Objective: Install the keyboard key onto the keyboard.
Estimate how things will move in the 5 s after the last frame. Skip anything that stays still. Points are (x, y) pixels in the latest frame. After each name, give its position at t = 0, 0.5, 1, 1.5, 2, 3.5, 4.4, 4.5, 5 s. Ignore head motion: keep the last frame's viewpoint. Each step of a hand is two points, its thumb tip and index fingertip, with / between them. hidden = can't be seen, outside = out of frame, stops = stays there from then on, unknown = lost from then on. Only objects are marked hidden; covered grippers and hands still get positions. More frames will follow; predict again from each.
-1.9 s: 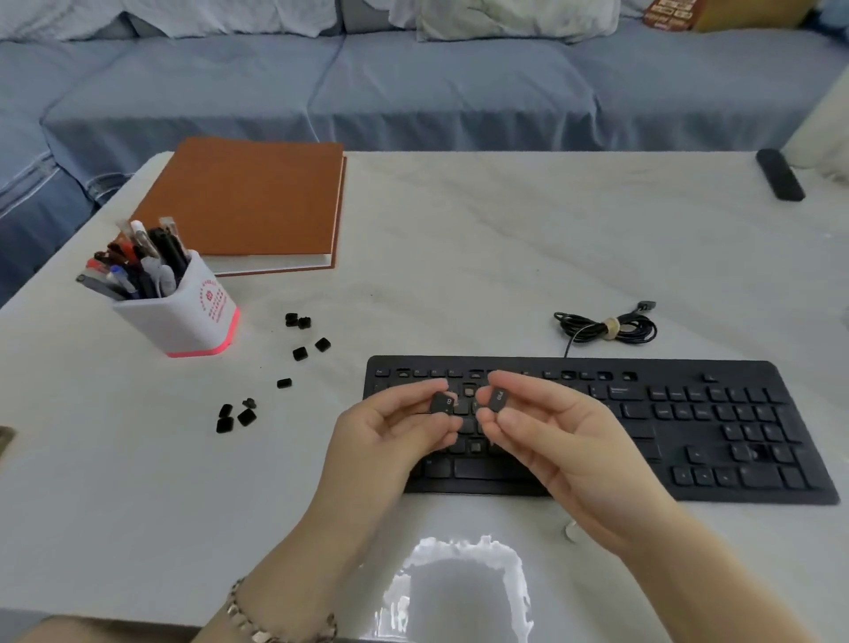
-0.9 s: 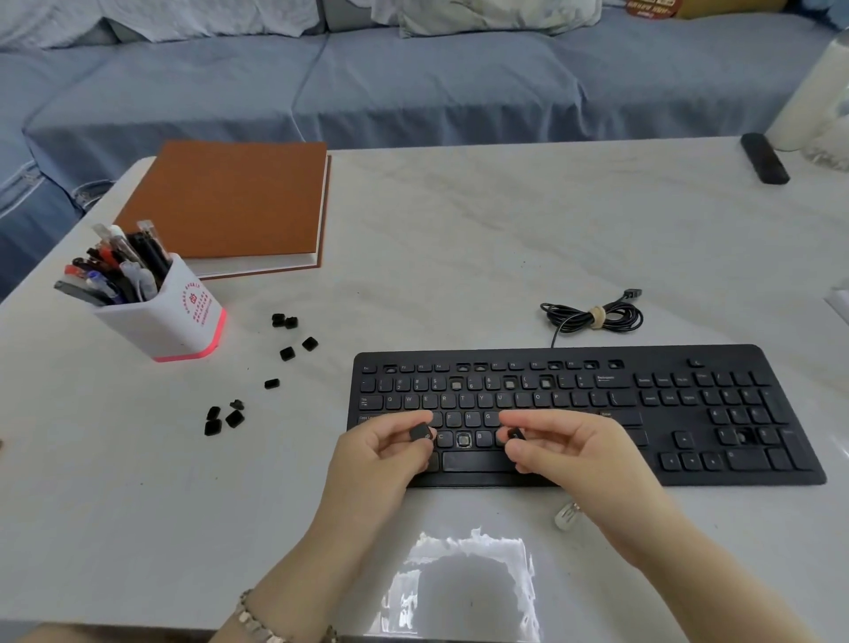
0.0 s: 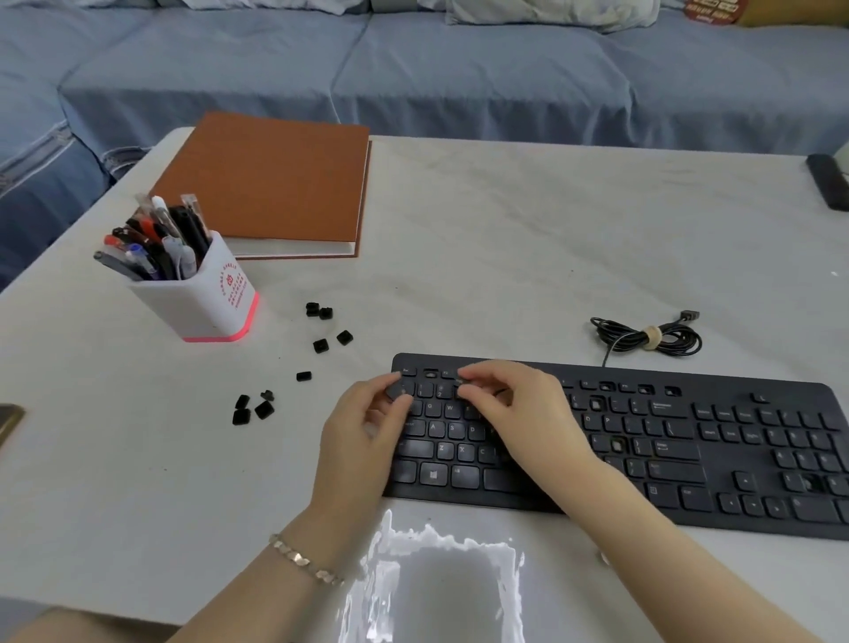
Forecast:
black keycap: (463, 383) (600, 424) (672, 413) (617, 384) (606, 383) hidden hidden hidden hidden
black keycap: (397, 390) (506, 409) (547, 422) (544, 420) (541, 420) (677, 463) (569, 396) (564, 396) (559, 396)
left hand: (408, 396)/(411, 377) (521, 423)/(522, 405) (572, 432)/(550, 413) (568, 426)/(551, 403) (566, 430)/(551, 405) (535, 422)/(519, 386) (503, 418)/(492, 379) stops
right hand: (460, 385)/(451, 373) (593, 440)/(589, 420) (669, 413)/(665, 408) (616, 379)/(612, 372) (603, 376)/(597, 369) (654, 468)/(656, 436) (559, 395)/(556, 377) (553, 398)/(553, 381) (555, 390)/(546, 383)

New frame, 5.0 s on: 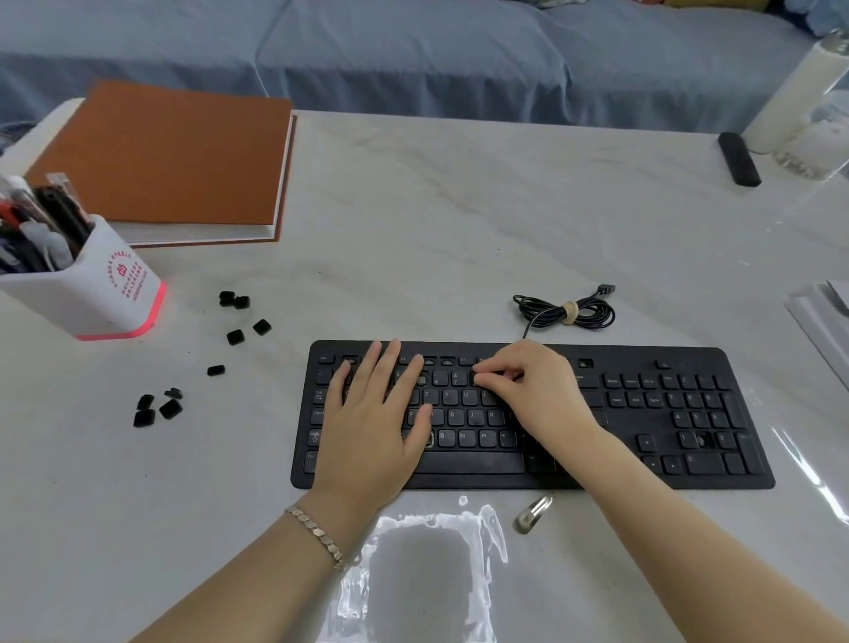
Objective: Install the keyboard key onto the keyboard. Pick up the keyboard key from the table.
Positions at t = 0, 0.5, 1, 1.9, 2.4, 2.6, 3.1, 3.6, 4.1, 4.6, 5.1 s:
bunch of black keycaps: (157, 407) (157, 407) (157, 407) (157, 407) (157, 407) (157, 407) (172, 398) (228, 391) (297, 382) (399, 424) (444, 422)
small black keycap: (215, 370) (215, 370) (215, 370) (215, 370) (215, 370) (215, 370) (216, 371) (288, 384) (382, 400) (495, 422) (509, 432)
left hand: (422, 400)/(414, 361) (421, 401)/(414, 361) (422, 401)/(414, 361) (422, 401)/(412, 363) (330, 401)/(329, 373) (210, 411)/(170, 375) (186, 407)/(169, 404) (165, 437)/(166, 411) (308, 361)/(309, 366) (416, 391)/(434, 388) (498, 411)/(512, 433)
right hand: (474, 370)/(467, 363) (477, 374)/(468, 362) (472, 373)/(467, 360) (476, 393)/(475, 377) (453, 397)/(444, 392) (361, 390)/(349, 387) (223, 372)/(204, 355) (243, 379)/(240, 366) (382, 387)/(357, 383) (498, 416)/(476, 404) (525, 429)/(499, 423)

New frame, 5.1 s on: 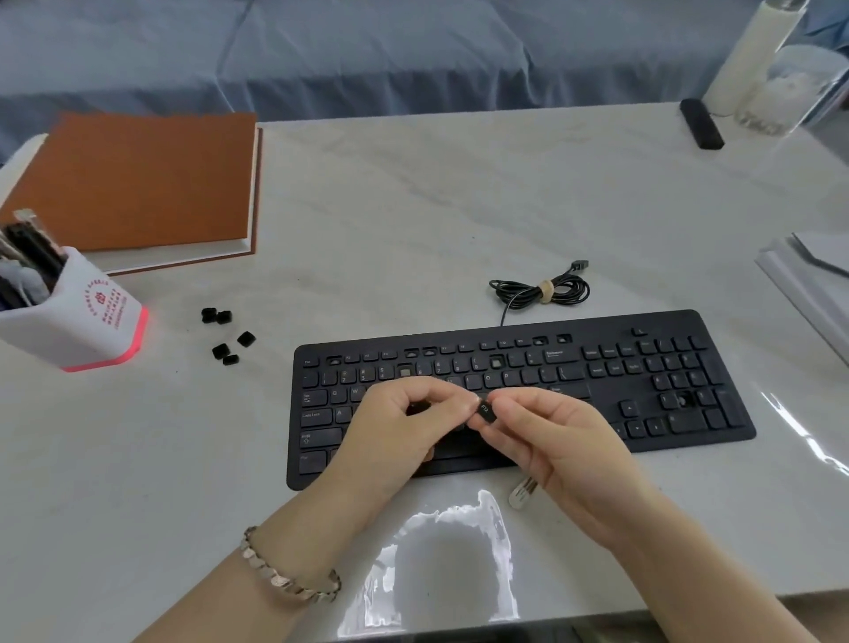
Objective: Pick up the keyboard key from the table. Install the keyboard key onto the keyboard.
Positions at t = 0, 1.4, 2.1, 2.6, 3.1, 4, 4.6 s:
bunch of black keycaps: (418, 407) (447, 410) (454, 383) (460, 361) (480, 382) hidden hidden
small black keycap: (486, 411) (539, 339) hidden hidden hidden hidden hidden
black keycap: hidden hidden hidden (462, 357) (489, 380) (607, 399) (716, 389)
left hand: (474, 392)/(488, 411) (456, 389)/(472, 381) (441, 370)/(461, 375) (469, 364)/(468, 348) (477, 384)/(509, 372) (467, 421)/(500, 399) (509, 414)/(531, 395)
right hand: (500, 405)/(477, 403) (542, 334)/(533, 328) (548, 352)/(541, 339) (550, 350)/(537, 332) (487, 380)/(479, 361) (593, 412)/(586, 385) (704, 396)/(693, 379)

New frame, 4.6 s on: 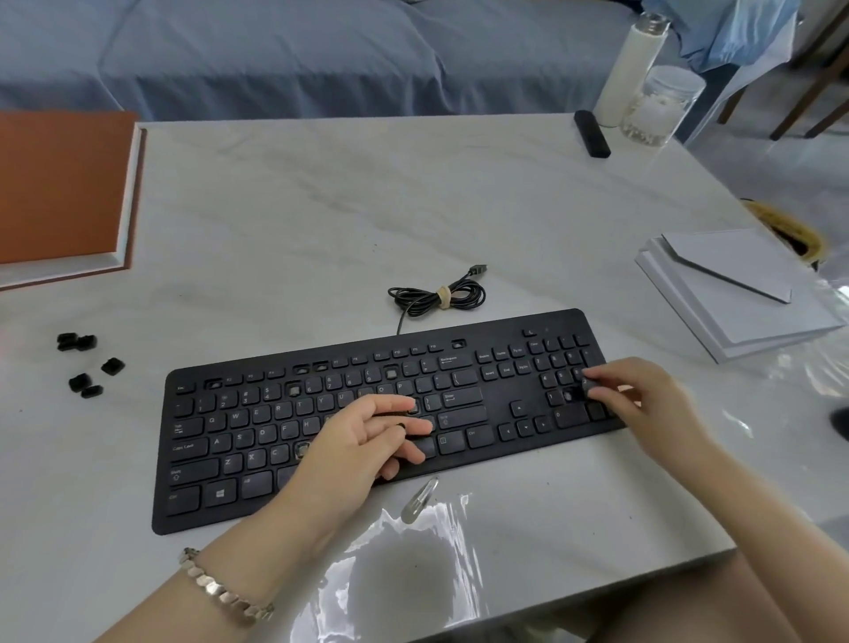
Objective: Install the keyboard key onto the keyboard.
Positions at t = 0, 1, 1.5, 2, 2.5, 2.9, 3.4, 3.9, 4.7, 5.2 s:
bunch of black keycaps: hidden hidden hidden hidden (403, 416) (387, 416) (369, 415) (353, 415) (356, 413) (372, 406)
black keycap: (588, 384) (574, 391) (572, 392) (576, 395) (576, 395) (576, 395) hidden hidden hidden hidden
small black keycap: hidden hidden hidden hidden (411, 415) (405, 430) (474, 337) (460, 341) stops
left hand: (397, 426)/(417, 405) (389, 412)/(403, 410) (400, 414)/(410, 407) (424, 414)/(431, 404) (418, 425)/(414, 412) (414, 436)/(409, 426) (352, 416)/(370, 387) (375, 419)/(370, 396) (380, 418)/(369, 390) (389, 417)/(387, 383)
right hand: (587, 390)/(576, 375) (579, 396)/(566, 384) (575, 397)/(563, 383) (574, 414)/(563, 393) (426, 418)/(420, 397) (402, 440)/(403, 426) (471, 335)/(469, 332) (458, 338)/(454, 334) (462, 347)/(465, 355) (463, 357)/(461, 353)

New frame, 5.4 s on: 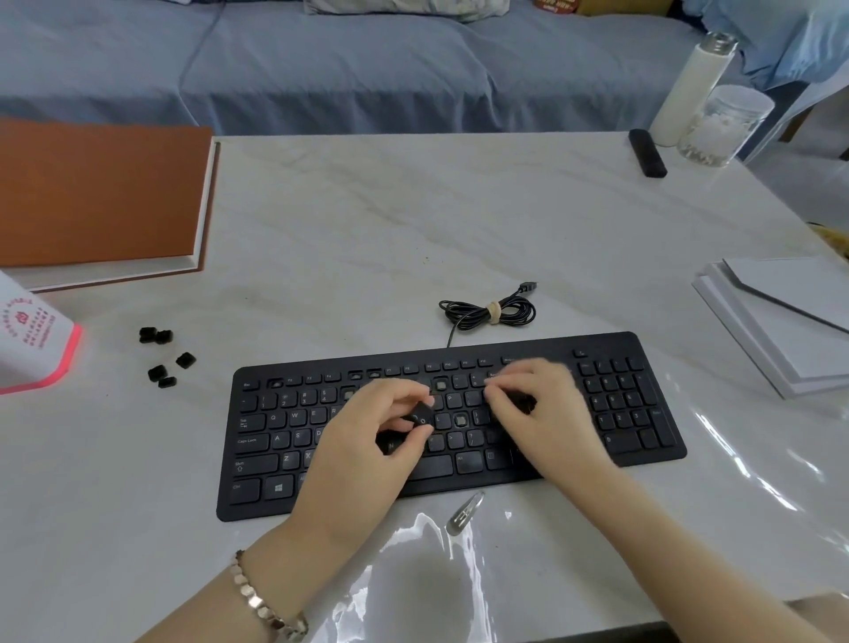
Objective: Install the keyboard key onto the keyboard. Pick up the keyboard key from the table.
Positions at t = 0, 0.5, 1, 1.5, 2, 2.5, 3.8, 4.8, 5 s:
bunch of black keycaps: (421, 415) (455, 418) (455, 368) (441, 381) hidden hidden hidden hidden hidden
bunch of black keycaps: (170, 371) (170, 371) (170, 371) (170, 371) (170, 371) (170, 371) (170, 371) (84, 388) (91, 400)
bunch of black keycaps: (155, 335) (155, 335) (155, 335) (155, 335) (155, 335) (155, 335) (155, 335) (164, 343) (194, 356)
left hand: (426, 431)/(441, 402) (420, 441)/(433, 399) (365, 411)/(356, 377) (363, 411)/(356, 378) (362, 410)/(354, 377) (362, 412)/(354, 377) (194, 376)/(166, 348) (79, 377)/(92, 377) (103, 385)/(99, 382)
right hand: (489, 385)/(482, 379) (446, 427)/(441, 406) (451, 367)/(447, 352) (437, 379)/(431, 366) (441, 399)/(438, 381) (443, 404)/(437, 382) (307, 369)/(293, 367) (160, 338)/(168, 334) (201, 343)/(200, 342)

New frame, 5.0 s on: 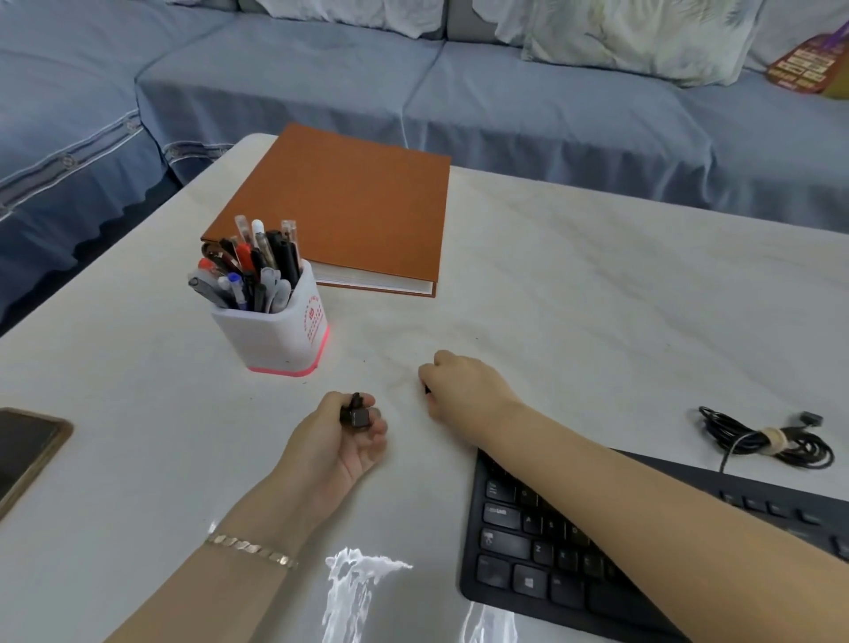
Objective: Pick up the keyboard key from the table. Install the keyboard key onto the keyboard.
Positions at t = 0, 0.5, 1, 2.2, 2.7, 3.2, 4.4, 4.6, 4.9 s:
bunch of black keycaps: (356, 414) (393, 452) (422, 463) (646, 601) (668, 629) outside outside outside (662, 600)
bunch of black keycaps: (427, 387) (445, 384) (460, 387) (707, 581) outside outside outside outside (747, 623)
left hand: (362, 398)/(369, 399) (391, 414)/(427, 415) (402, 432)/(446, 426) (653, 555)/(679, 559) (677, 586)/(733, 596) outside outside outside (724, 614)/(747, 614)
right hand: (439, 377)/(430, 373) (465, 380)/(454, 376) (472, 381)/(461, 374) (671, 564)/(669, 575) outside outside outside outside (713, 616)/(723, 610)

